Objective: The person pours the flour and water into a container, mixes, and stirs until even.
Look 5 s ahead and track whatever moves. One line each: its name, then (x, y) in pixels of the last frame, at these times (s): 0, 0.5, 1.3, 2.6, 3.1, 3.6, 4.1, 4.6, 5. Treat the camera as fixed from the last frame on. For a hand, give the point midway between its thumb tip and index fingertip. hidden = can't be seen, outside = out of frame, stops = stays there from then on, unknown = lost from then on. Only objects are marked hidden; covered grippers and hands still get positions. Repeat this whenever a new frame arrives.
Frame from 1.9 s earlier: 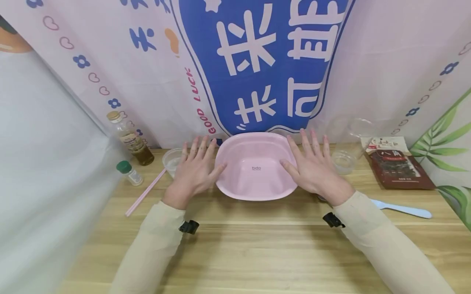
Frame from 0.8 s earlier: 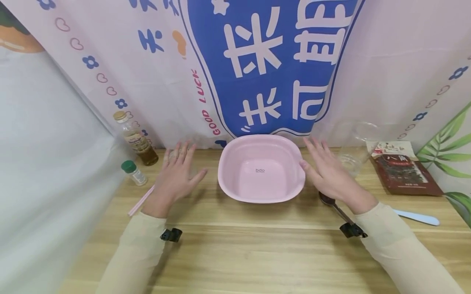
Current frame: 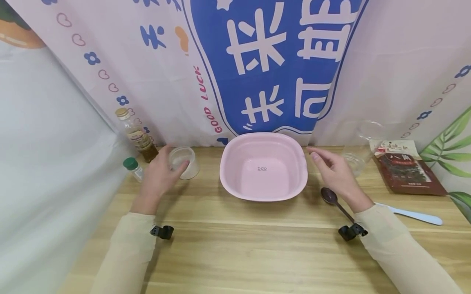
small clear cup of flour: (183, 163) (183, 162) (184, 162) (200, 150) (208, 147) (220, 144) (232, 143) (238, 146) (243, 147)
left hand: (174, 153) (172, 156) (176, 158) (193, 147) (202, 144) (216, 143) (228, 145) (237, 148) (242, 151)
right hand: (303, 151) (300, 156) stops

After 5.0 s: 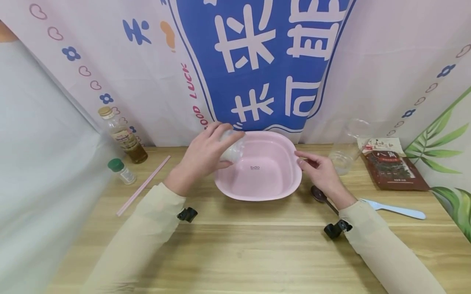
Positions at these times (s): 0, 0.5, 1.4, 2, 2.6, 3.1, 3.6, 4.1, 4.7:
small clear cup of flour: (232, 148) (235, 148) (240, 151) (242, 152) (243, 153) (244, 154) (244, 155) (243, 154) (234, 152)
left hand: (232, 150) (236, 153) (240, 156) (241, 156) (243, 159) (244, 161) (245, 161) (244, 159) (235, 151)

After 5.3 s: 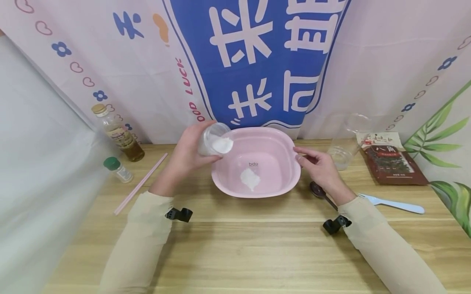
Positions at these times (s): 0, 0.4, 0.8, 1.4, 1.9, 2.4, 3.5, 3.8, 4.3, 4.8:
small clear cup of flour: (216, 140) (198, 139) (183, 147) (179, 159) stops
left hand: (211, 141) (193, 138) (176, 143) (172, 155) (172, 156) (170, 152) (195, 149) (206, 154) (213, 156) (214, 156)
right hand: (288, 152) (288, 153) (288, 152) (288, 153) (289, 152) (289, 153) (289, 152) (289, 152) (290, 153) (303, 155)

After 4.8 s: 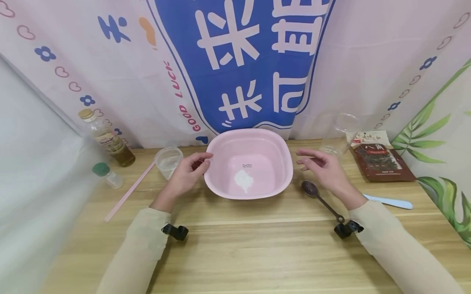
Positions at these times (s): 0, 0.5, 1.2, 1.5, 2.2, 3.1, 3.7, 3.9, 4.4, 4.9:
tall clear plastic water cup: (337, 140) (337, 140) (337, 140) (337, 140) (338, 141) (323, 140) (311, 142) (308, 145) (311, 149) (313, 150)
right hand: (294, 155) (325, 158) (345, 147) (338, 138) (329, 136) (314, 138) (306, 144) (302, 146) (298, 149) (297, 151)

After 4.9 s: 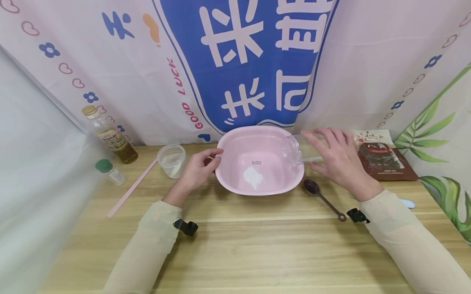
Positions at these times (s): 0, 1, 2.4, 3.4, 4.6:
tall clear plastic water cup: (316, 148) (322, 146) (322, 143) (318, 141) (304, 133)
right hand: (299, 150) (301, 147) (302, 144) (297, 143) (284, 144)

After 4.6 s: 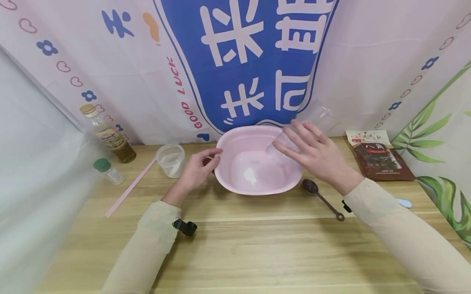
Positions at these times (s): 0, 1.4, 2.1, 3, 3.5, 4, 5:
tall clear plastic water cup: (303, 133) (309, 134) (309, 137) (301, 143) (315, 134) (331, 137) (335, 138)
right hand: (283, 143) (290, 141) (291, 140) (287, 144) (309, 134) (326, 130) (330, 131)

